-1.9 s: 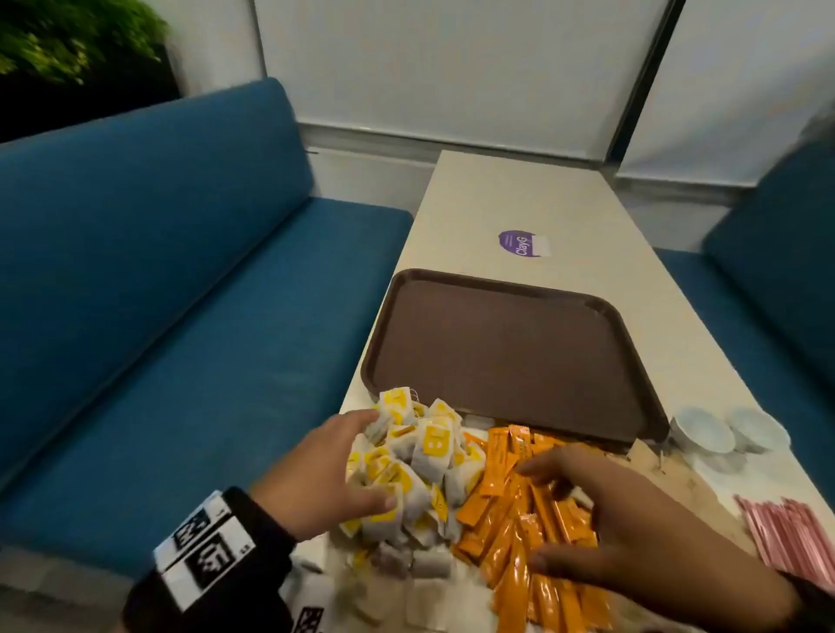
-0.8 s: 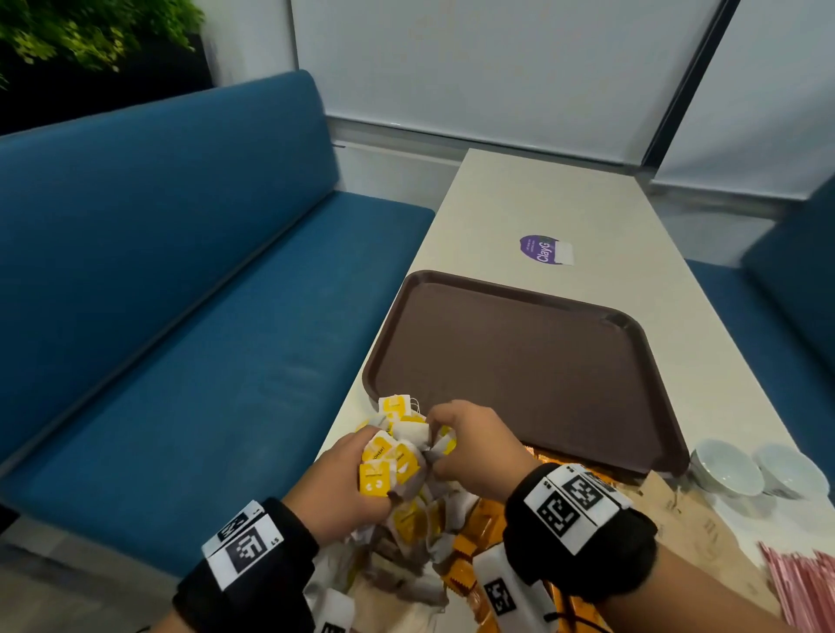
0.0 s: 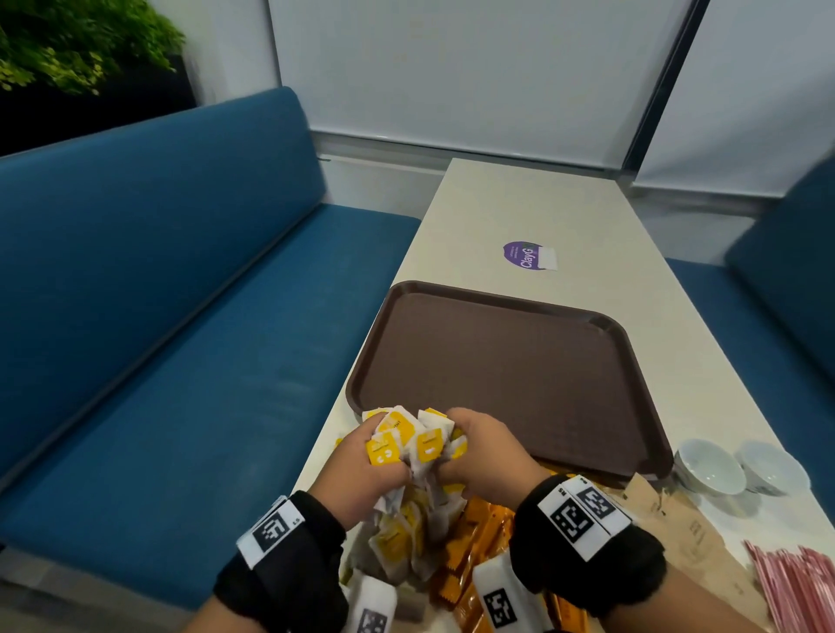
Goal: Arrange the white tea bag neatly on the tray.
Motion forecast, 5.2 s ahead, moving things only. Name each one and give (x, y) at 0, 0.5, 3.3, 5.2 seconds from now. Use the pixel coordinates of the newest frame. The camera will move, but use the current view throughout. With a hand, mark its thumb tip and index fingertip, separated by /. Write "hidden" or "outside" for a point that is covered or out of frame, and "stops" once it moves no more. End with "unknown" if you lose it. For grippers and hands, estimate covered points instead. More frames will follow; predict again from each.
bunch of white tea bags: (411, 440) (389, 429) (344, 393) (354, 402)
white tea bag with yellow tag: hidden (419, 431) (408, 286) (408, 282)
left hand: (409, 474)/(416, 429) (395, 452)/(403, 428) (347, 417)/(378, 400) (373, 380)/(383, 370)
right hand: (433, 471)/(434, 446) (400, 447)/(419, 422) (428, 295)/(418, 284) (430, 280)/(435, 276)

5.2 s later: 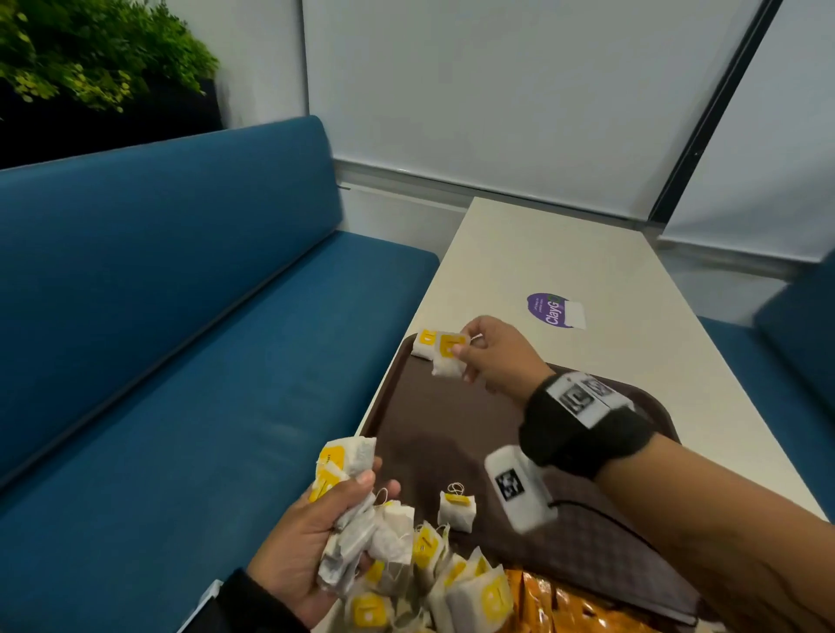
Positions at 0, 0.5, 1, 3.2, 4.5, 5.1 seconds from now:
bunch of white tea bags: (356, 512) (346, 509) (336, 507) (350, 506) (378, 560) (344, 536)
white tea bag with yellow tag: (450, 354) (423, 347) (418, 341) (418, 341) hidden hidden
white tea bag with yellow tag: (457, 510) (457, 510) (457, 510) (416, 358) hidden hidden
white tea bag with yellow tag: hidden hidden hidden hidden (352, 526) (321, 512)
right hand: (454, 347)/(462, 345) (428, 351)/(431, 343) (443, 350)/(450, 334) (421, 345)/(430, 350) (437, 364)/(442, 368) (420, 350)/(420, 362)

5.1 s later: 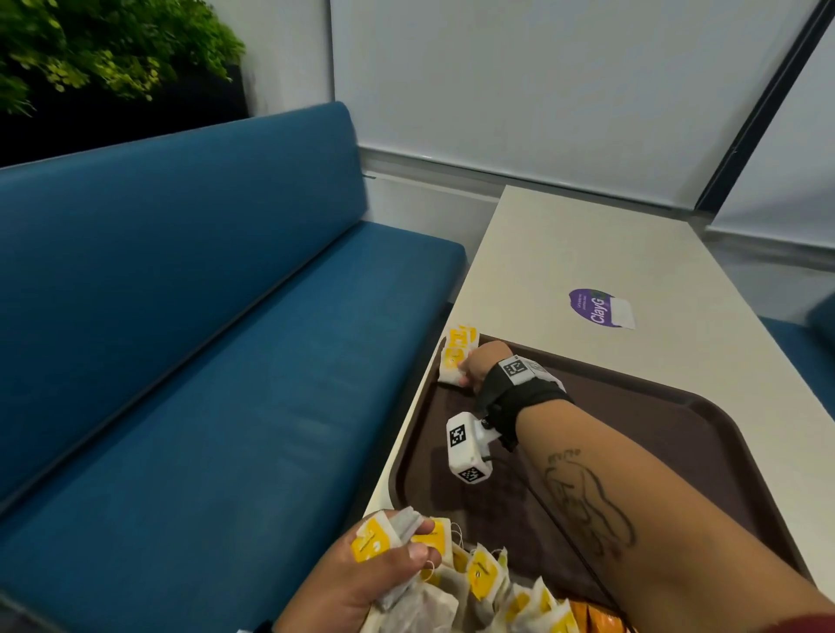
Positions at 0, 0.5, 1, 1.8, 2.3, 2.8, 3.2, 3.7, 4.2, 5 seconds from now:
bunch of white tea bags: (401, 568) (407, 583) outside outside outside (440, 618) (404, 603) (403, 592) (468, 629) outside
white tea bag with yellow tag: (453, 365) (454, 366) (473, 387) (473, 387) (473, 387) (473, 387) hidden hidden hidden hidden
white tea bag with yellow tag: hidden hidden hidden (557, 573) (528, 574) (524, 462) (462, 374) (450, 374) (472, 400) (472, 400)
white tea bag with yellow tag: (374, 539) (381, 545) (445, 570) (458, 591) (453, 578) (419, 562) (380, 556) (388, 558) (445, 574) (476, 553)
left hand: (439, 600)/(440, 543) (444, 615)/(447, 556) (520, 601)/(511, 539) outside/(533, 554) (521, 564)/(512, 559) (500, 598)/(478, 553) outside/(442, 553) (448, 604)/(450, 558) outside/(507, 567) (528, 606)/(518, 568)
right hand: (460, 351)/(460, 363) (462, 365)/(462, 360) (484, 543)/(470, 521) (563, 563)/(567, 547) (568, 580)/(541, 586) (521, 451)/(528, 459) (467, 367)/(464, 363) (452, 352)/(459, 345) (462, 495)/(484, 511) (466, 546)/(466, 539)

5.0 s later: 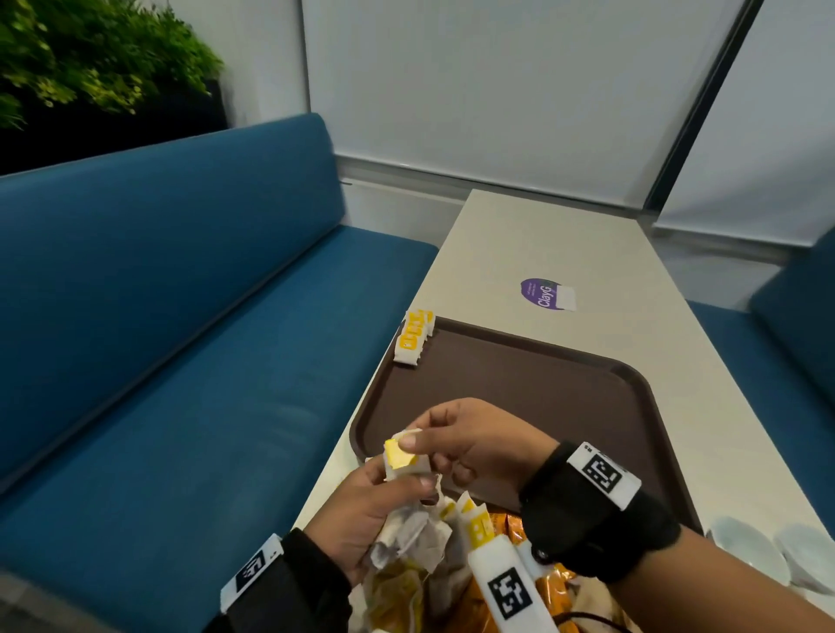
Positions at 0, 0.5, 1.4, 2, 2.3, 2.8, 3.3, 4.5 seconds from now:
bunch of white tea bags: (410, 529) (368, 518) (357, 521) (412, 503) (431, 512) (422, 530) (367, 506) (374, 489)
white tea bag with yellow tag: (404, 457) (407, 350) (406, 356) (406, 356) (406, 356) (406, 356) (406, 356) hidden
white tea bag with yellow tag: hidden hidden hidden (444, 486) (468, 473) (469, 480) (405, 405) (403, 363)
left hand: (439, 488)/(438, 470) (387, 471)/(394, 467) (376, 476)/(388, 466) (426, 436)/(441, 436) (436, 440)/(459, 446) (453, 483)/(450, 458) (391, 456)/(394, 446) (393, 464)/(406, 433)
right hand: (394, 449)/(398, 450) (408, 342)/(414, 341) (410, 341)/(421, 345) (442, 508)/(453, 478) (478, 474)/(490, 472) (506, 451)/(470, 457) (416, 399)/(425, 391) (412, 379)/(415, 376)

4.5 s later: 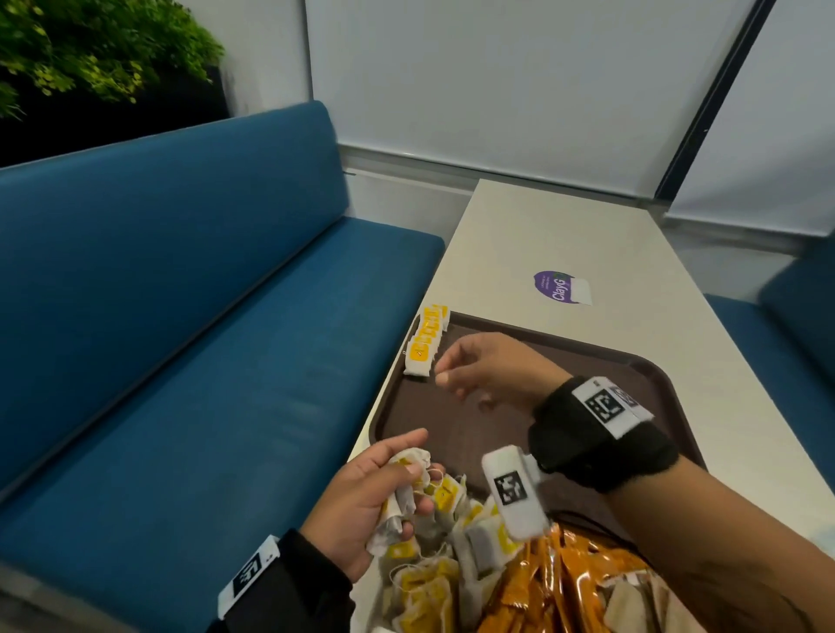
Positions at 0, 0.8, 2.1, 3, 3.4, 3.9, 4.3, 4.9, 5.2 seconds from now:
bunch of white tea bags: (401, 493) (452, 508) (352, 509) (441, 506) (478, 536) (463, 547) (408, 517) (365, 512) (368, 508)
white tea bag with yellow tag: hidden (487, 488) (417, 369) (423, 372) (423, 372) (423, 372) (423, 372) hidden hidden
white tea bag with yellow tag: hidden hidden hidden hidden (492, 510) (484, 530) (446, 446) (416, 378) (413, 374)
left hand: (420, 468)/(432, 435) (477, 489)/(476, 473) (379, 462)/(380, 469) (420, 419)/(467, 453) (465, 440)/(506, 473) (497, 493)/(495, 480) (434, 482)/(444, 485) (383, 487)/(397, 471) (386, 482)/(396, 462)
right hand: (436, 379)/(439, 375) (499, 494)/(505, 451) (420, 365)/(425, 358) (437, 487)/(451, 466) (487, 525)/(484, 487) (488, 546)/(474, 510) (447, 445)/(457, 440) (419, 369)/(423, 364) (420, 370)/(421, 375)

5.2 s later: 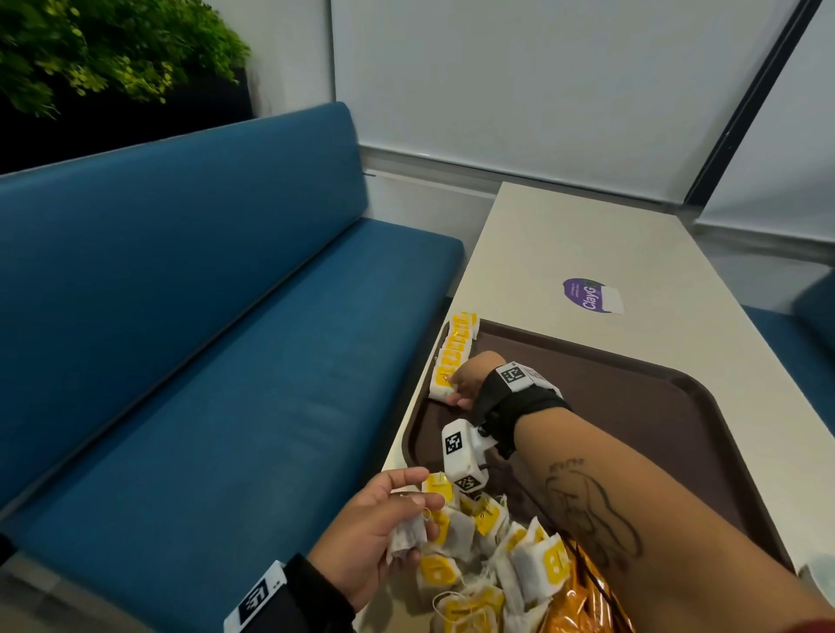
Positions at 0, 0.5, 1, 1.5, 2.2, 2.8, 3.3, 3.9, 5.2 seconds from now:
bunch of white tea bags: (407, 529) (473, 522) (550, 488) (500, 497) hidden hidden hidden hidden hidden
white tea bag with yellow tag: hidden hidden (553, 499) (522, 504) (442, 399) (442, 396) hidden hidden hidden
white tea bag with yellow tag: hidden hidden (542, 476) (488, 494) (398, 460) (416, 458) (453, 401) (439, 407) (460, 425)
heap of yellow-tagged tea bags: (485, 555) (485, 555) (485, 555) (485, 555) (485, 555) (485, 555) (485, 555) (485, 555) (449, 534)
left hand: (425, 501)/(435, 480) (447, 440)/(486, 455) (541, 490)/(544, 490) (513, 498)/(493, 503) (397, 461)/(407, 466) (409, 459)/(415, 468) (405, 427)/(421, 418) (414, 473)/(414, 448) (466, 599)/(476, 564)
right hand: (451, 380)/(451, 385) (467, 498)/(482, 491) (556, 522)/(575, 512) (510, 537)/(523, 493) (445, 394)/(452, 386) (431, 368)/(448, 380) (455, 395)/(463, 393) (437, 392)/(446, 394) (515, 595)/(491, 549)

